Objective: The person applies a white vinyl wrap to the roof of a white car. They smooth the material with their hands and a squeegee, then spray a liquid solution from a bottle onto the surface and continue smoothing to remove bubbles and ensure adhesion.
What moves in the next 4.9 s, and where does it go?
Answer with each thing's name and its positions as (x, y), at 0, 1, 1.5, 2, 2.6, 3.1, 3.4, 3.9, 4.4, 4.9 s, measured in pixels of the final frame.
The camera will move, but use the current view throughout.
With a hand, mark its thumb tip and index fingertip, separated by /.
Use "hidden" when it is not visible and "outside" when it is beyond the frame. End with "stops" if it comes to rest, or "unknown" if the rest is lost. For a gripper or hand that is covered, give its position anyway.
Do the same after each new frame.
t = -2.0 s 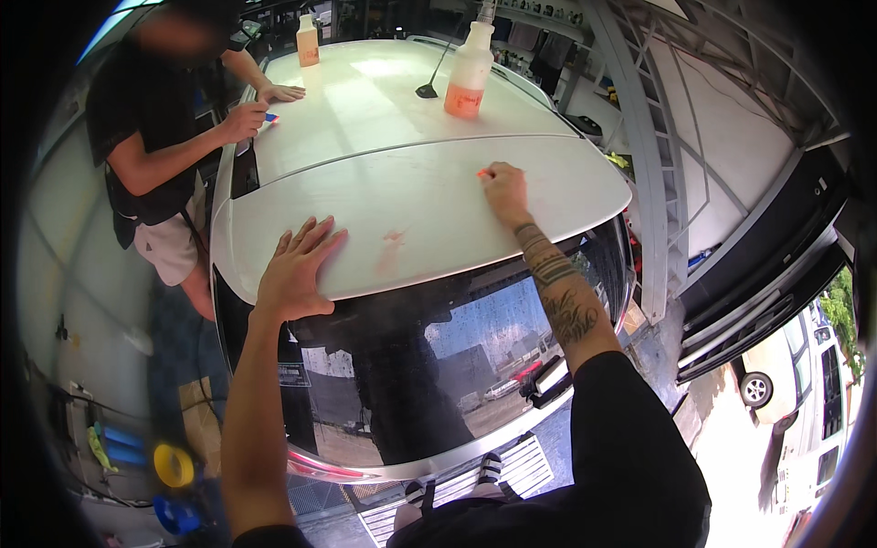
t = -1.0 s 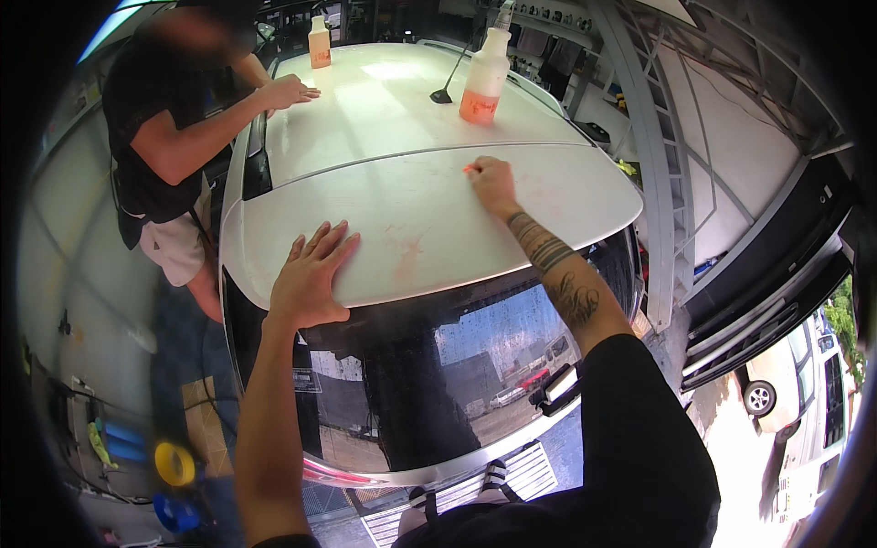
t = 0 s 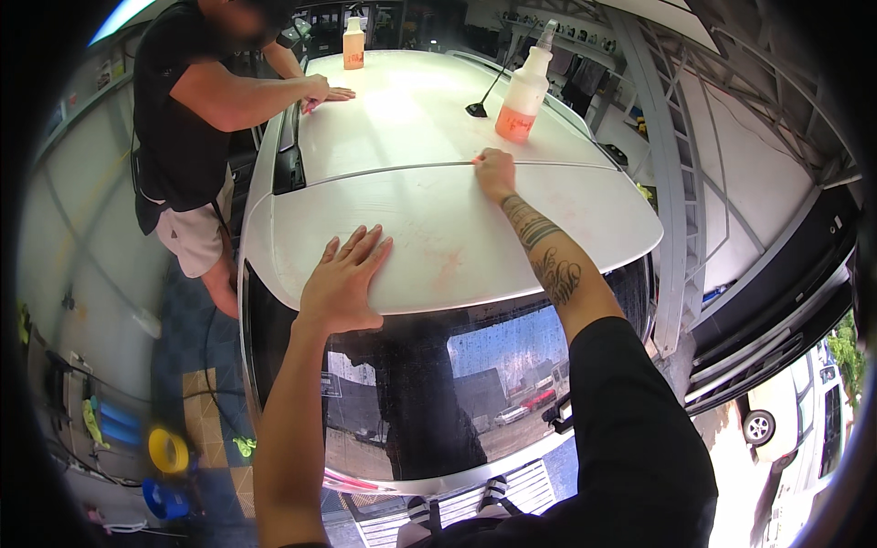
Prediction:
small orange clay piece: (478, 160) (493, 213) (574, 225) (490, 243) (444, 277) (435, 271) (356, 273) (379, 307) (361, 304) (344, 306)
right hand: (456, 163)/(455, 165) (483, 224)/(485, 224) (550, 230)/(552, 231) (510, 235)/(513, 234) (451, 270)/(451, 268) (446, 279)/(430, 274) (480, 265)/(461, 238) (498, 256)/(488, 242) (510, 253)/(502, 241) (509, 250)/(501, 239)

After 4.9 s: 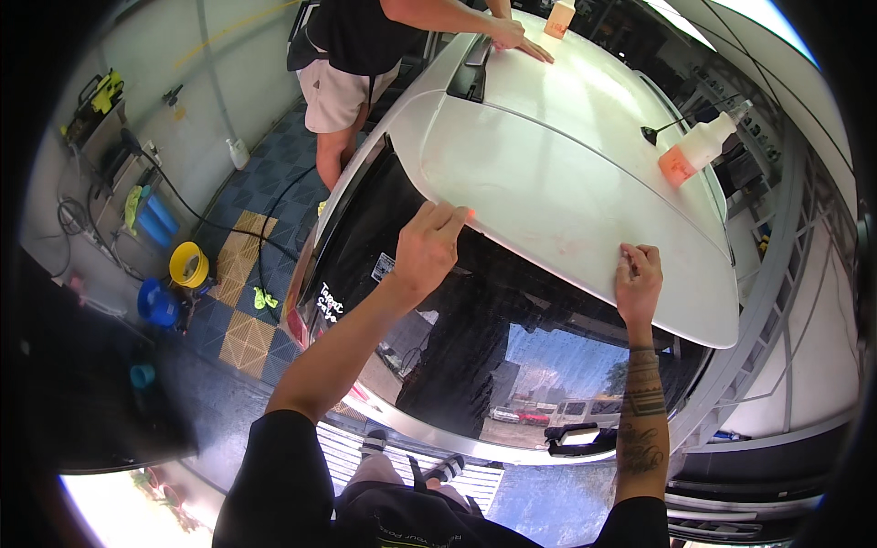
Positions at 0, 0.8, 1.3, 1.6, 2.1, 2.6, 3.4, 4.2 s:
small orange clay piece: (470, 214) (468, 200) (425, 151) (418, 149) (405, 151) (418, 156) (386, 170) (448, 193)
left hand: (442, 204)/(449, 193) (454, 208)/(468, 198) (417, 150)/(416, 145) (423, 156)/(415, 153) (408, 158)/(406, 154) (415, 154)/(405, 151) (390, 176)/(390, 170) (424, 188)/(434, 177)

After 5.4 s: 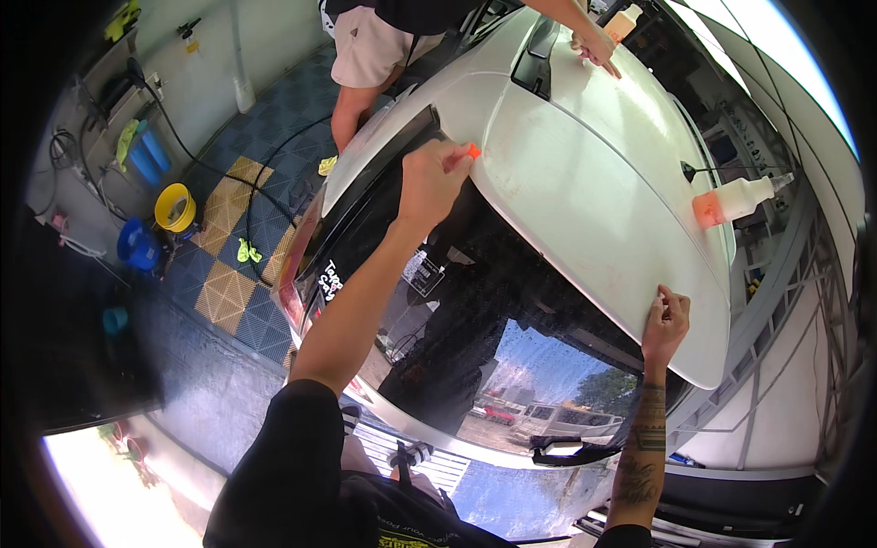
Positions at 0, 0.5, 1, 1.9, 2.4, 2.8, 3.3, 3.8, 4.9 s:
small orange clay piece: (473, 151) (476, 154) (488, 173) (474, 157) (468, 154) (496, 195) (500, 194) (476, 171) (518, 168)
left hand: (469, 169)/(472, 154) (480, 176)/(482, 162) (496, 201)/(496, 189) (476, 172)/(476, 165) (469, 168)/(466, 163) (484, 188)/(483, 183) (494, 197)/(488, 197) (480, 193)/(478, 192) (530, 176)/(526, 174)
right hand: (661, 302)/(660, 288) (659, 300)/(660, 288) (658, 301)/(660, 288) (658, 301)/(659, 289) (656, 301)/(658, 290) (656, 300)/(658, 289) (653, 300)/(657, 289) (669, 314)/(674, 299) (680, 324)/(684, 314)

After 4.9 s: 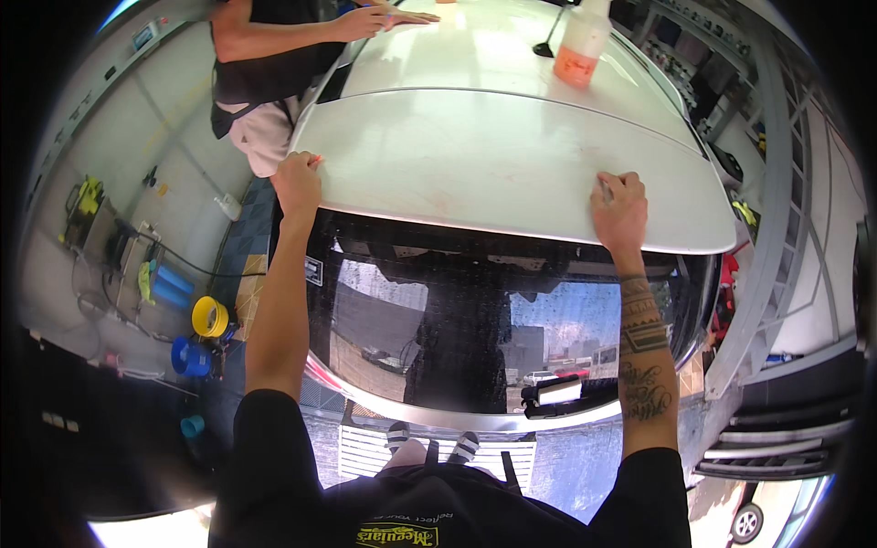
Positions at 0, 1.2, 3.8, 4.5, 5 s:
small orange clay piece: (319, 160) (435, 181) (442, 180) (452, 182) (444, 179)
large spray bottle with orange liquid: (582, 44) (596, 50) (670, 381) (651, 61) (636, 56)
left hand: (331, 159)/(331, 159) (429, 180)/(424, 164) (437, 180)/(439, 154) (446, 180)/(445, 150) (436, 178)/(435, 147)
right hand: (602, 191)/(605, 178) outside (705, 229)/(695, 182) (663, 9)/(686, 11) (647, 9)/(654, 15)

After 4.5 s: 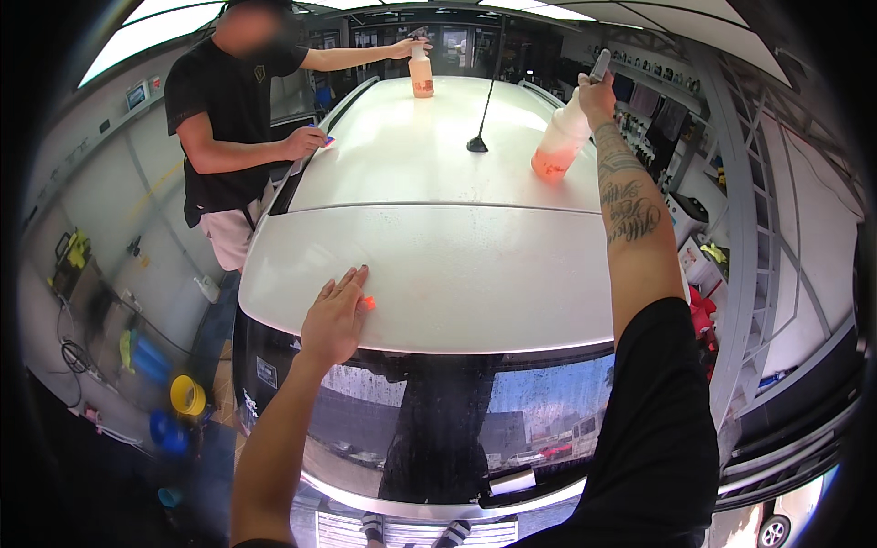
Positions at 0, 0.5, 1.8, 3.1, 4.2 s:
small orange clay piece: (367, 303) (359, 301) (351, 290) (338, 291) (309, 287)
large spray bottle with orange liquid: (565, 136) (551, 132) (562, 161) stops
white rectangular sponge pad: (511, 482) (511, 482) (504, 480) hidden (402, 308)
left hand: (361, 302)/(359, 273) (351, 302)/(349, 272) (351, 289)/(351, 269) (334, 292)/(338, 271) (302, 287)/(307, 270)
right hand: (573, 74)/(599, 69) (559, 79)/(568, 82) (483, 491)/(512, 468) (469, 309)/(495, 285) (412, 320)/(406, 288)

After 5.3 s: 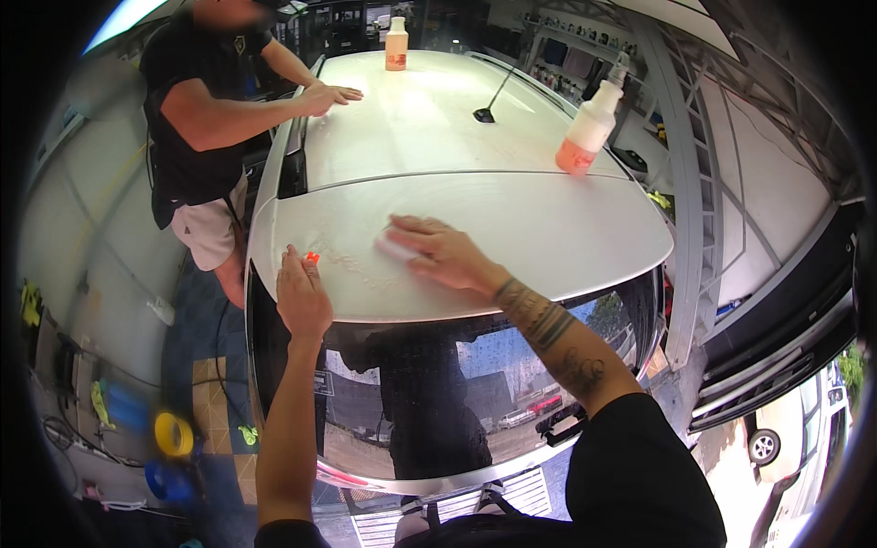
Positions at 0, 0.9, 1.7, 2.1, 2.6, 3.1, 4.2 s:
small orange clay piece: (312, 258) (261, 260) (313, 239) (317, 230) (318, 234) (360, 265) (380, 310)
white rectangular sponge pad: (400, 244) (304, 277) (484, 262) (352, 279) (442, 287) hidden (571, 231)
left hand: (311, 260)/(293, 245) (266, 260)/(279, 263) (308, 242)/(309, 245) (311, 230)/(309, 231) (314, 236)/(312, 211) (357, 265)/(349, 238) (405, 308)/(400, 305)
right hand: (412, 250)/(395, 218) (322, 277)/(302, 253) (484, 280)/(485, 244) (354, 295)/(357, 255) (425, 305)/(444, 274) (516, 279)/(533, 256) (569, 242)/(567, 214)

